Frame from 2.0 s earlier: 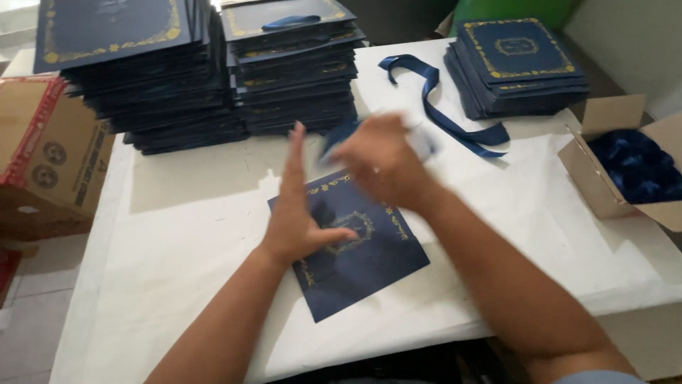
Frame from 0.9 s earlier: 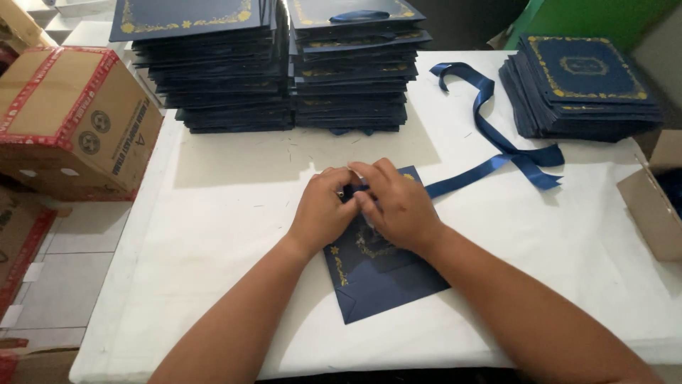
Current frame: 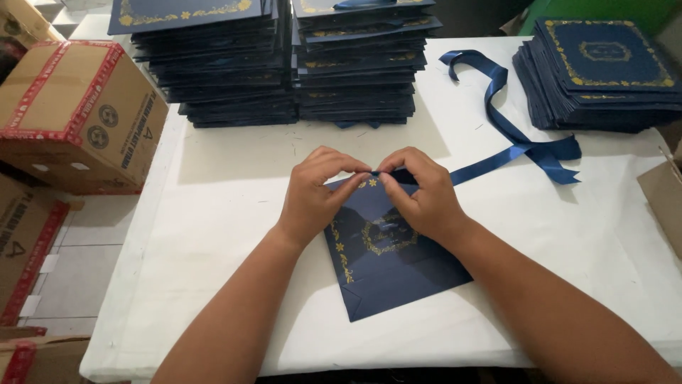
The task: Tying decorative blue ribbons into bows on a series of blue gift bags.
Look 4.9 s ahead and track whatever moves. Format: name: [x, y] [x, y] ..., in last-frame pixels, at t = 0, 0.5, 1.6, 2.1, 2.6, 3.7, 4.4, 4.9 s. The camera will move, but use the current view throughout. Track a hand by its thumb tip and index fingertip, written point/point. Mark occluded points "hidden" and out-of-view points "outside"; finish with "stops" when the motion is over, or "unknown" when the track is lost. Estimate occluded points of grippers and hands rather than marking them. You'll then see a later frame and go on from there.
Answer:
navy gift bag with gold floral print: [392, 239] [392, 239] [392, 239] [392, 239] [394, 248] [377, 280] stops
blue satin ribbon: [465, 174] [466, 177] [477, 187] [472, 186] [487, 179] [475, 193] [475, 194] [462, 179]
left hand: [369, 171]/[372, 164] [370, 177]/[371, 171] [361, 185]/[371, 182] [368, 182]/[370, 183] [372, 196]/[372, 164] [363, 210]/[366, 196] [354, 197]/[362, 180] [353, 186]/[360, 170]
right hand: [381, 171]/[382, 171] [378, 174]/[377, 174] [376, 178]/[371, 181] [374, 177]/[372, 179] [400, 167]/[405, 167] [370, 202]/[378, 205] [367, 213]/[372, 193] [388, 199]/[370, 174]

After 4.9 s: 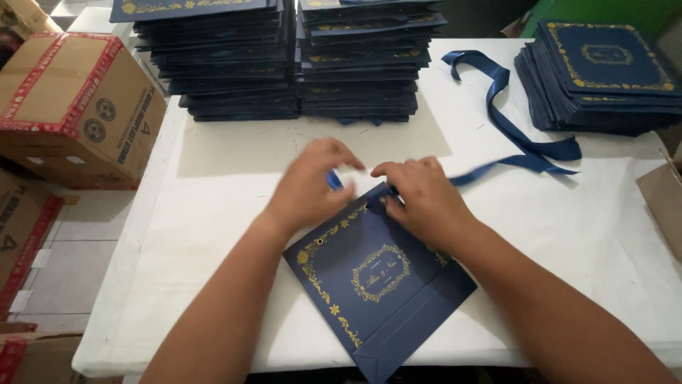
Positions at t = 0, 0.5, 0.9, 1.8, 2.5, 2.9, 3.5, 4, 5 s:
blue satin ribbon: [467, 178] [356, 165] [349, 175] [329, 160] [373, 168] [380, 167] [383, 174] [387, 198] [403, 226]
left hand: [357, 183]/[363, 167] [341, 142]/[347, 139] [311, 136]/[329, 173] [270, 109]/[303, 89] [358, 146]/[358, 152] [385, 175]/[375, 171] [368, 173]/[372, 177] [378, 167]/[377, 160] [365, 178]/[373, 173]
right hand: [391, 197]/[374, 171] [385, 182]/[387, 189] [368, 186]/[359, 183] [380, 167]/[378, 151] [389, 169]/[387, 182] [387, 181]/[390, 139] [386, 173]/[384, 159] [385, 166]/[379, 163] [381, 179]/[374, 179]

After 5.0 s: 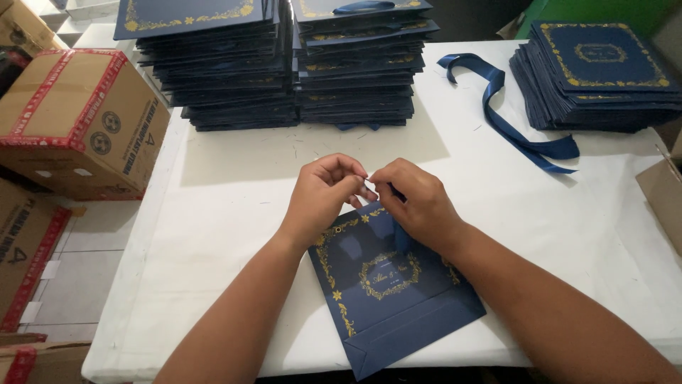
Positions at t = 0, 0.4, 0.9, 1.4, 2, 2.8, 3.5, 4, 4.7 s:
blue satin ribbon: [401, 228] [405, 228] [398, 228] [400, 228] [400, 228] [376, 225] stops
left hand: [362, 182]/[369, 176] [369, 178]/[376, 169] [366, 182]/[372, 175] [369, 178]/[372, 164] [349, 198]/[337, 207] [344, 222]/[349, 228] [340, 232]/[360, 235] [353, 234]/[358, 223] [348, 234]/[354, 224]
right hand: [378, 183]/[371, 183] [382, 179]/[377, 174] [379, 174]/[373, 176] [375, 180]/[374, 178] [377, 178]/[376, 179] [361, 224]/[367, 229] stops

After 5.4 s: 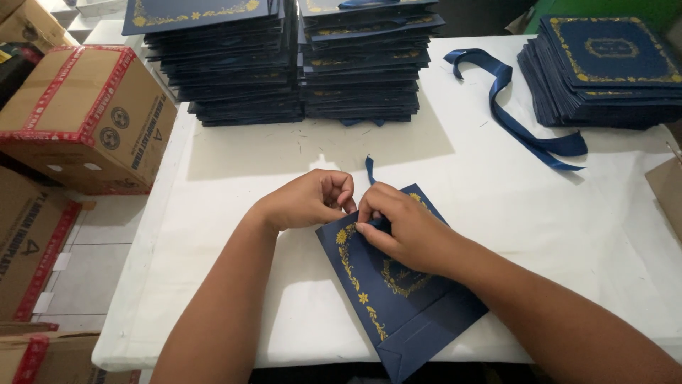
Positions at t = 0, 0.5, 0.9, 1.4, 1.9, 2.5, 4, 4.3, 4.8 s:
navy gift bag with gold floral print: [404, 277] [404, 272] [410, 283] [406, 284] [372, 289] stops
blue satin ribbon: [380, 223] [373, 226] [387, 240] [387, 239] [367, 223] stops
left hand: [354, 227]/[347, 213] [331, 190]/[322, 179] [315, 166]/[303, 166] [347, 198]/[339, 196] [322, 155]/[302, 134] [334, 196]/[322, 201] [345, 163]/[326, 163] [343, 157]/[339, 150] [342, 139]/[345, 128]
right hand: [364, 224]/[365, 225] [362, 238]/[364, 217] [411, 143]/[407, 148] [387, 193]/[393, 192] [386, 160]/[405, 146] [387, 196]/[400, 201] [380, 156]/[390, 159] [366, 158]/[368, 150] [360, 149]/[362, 145]

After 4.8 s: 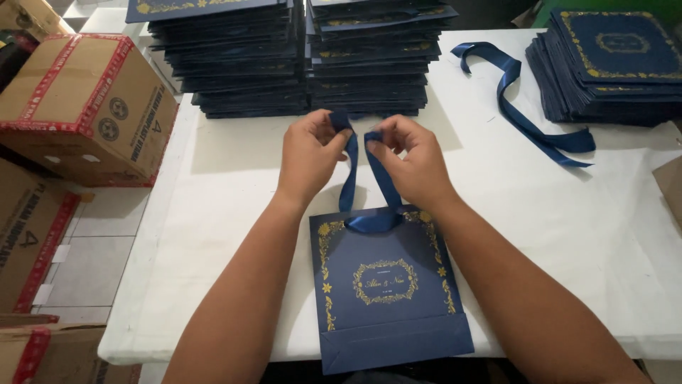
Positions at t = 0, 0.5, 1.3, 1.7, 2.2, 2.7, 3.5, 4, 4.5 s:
navy gift bag with gold floral print: [388, 287] [388, 287] [388, 287] [388, 287] [387, 274] [391, 219] [376, 235] stops
blue satin ribbon: [373, 221] [374, 217] [374, 218] [374, 217] [365, 206] [362, 151] [345, 168] [351, 175] [349, 168]
left hand: [351, 133]/[353, 123] [373, 133]/[372, 131] [358, 139]/[361, 126] [363, 134]/[366, 127] [342, 115]/[351, 111] [338, 118]/[332, 96] [342, 159]/[338, 108] [352, 175]/[327, 126] [350, 153]/[316, 101]
right hand: [369, 144]/[371, 140] [366, 137]/[380, 129] [363, 140]/[362, 144] [358, 143]/[362, 139] [357, 151]/[366, 144] [370, 141]/[368, 140] [349, 161]/[355, 164] [341, 178]/[347, 178] [351, 157]/[351, 161]

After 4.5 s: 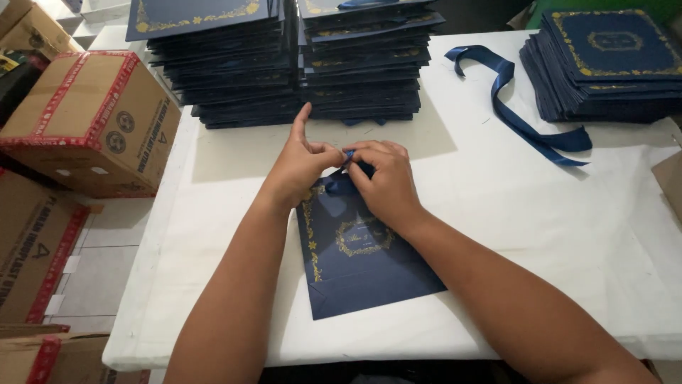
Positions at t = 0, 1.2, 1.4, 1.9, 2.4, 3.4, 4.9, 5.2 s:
blue satin ribbon: [345, 174] [351, 176] [351, 177] [354, 175] [352, 175] [351, 176] [359, 178] [361, 177]
left hand: [345, 159]/[311, 109] [345, 158]/[328, 85] [345, 156]/[329, 88] [349, 157]/[338, 90] [354, 141]/[359, 129] [344, 143]/[350, 145] [358, 159]/[369, 154] [359, 157]/[368, 152]
right hand: [347, 163]/[347, 166] [357, 160]/[353, 163] [361, 160]/[352, 161] [359, 154]/[369, 157] [362, 153]/[365, 148] [356, 155]/[359, 148] [351, 158]/[358, 146] [359, 149]/[368, 143]

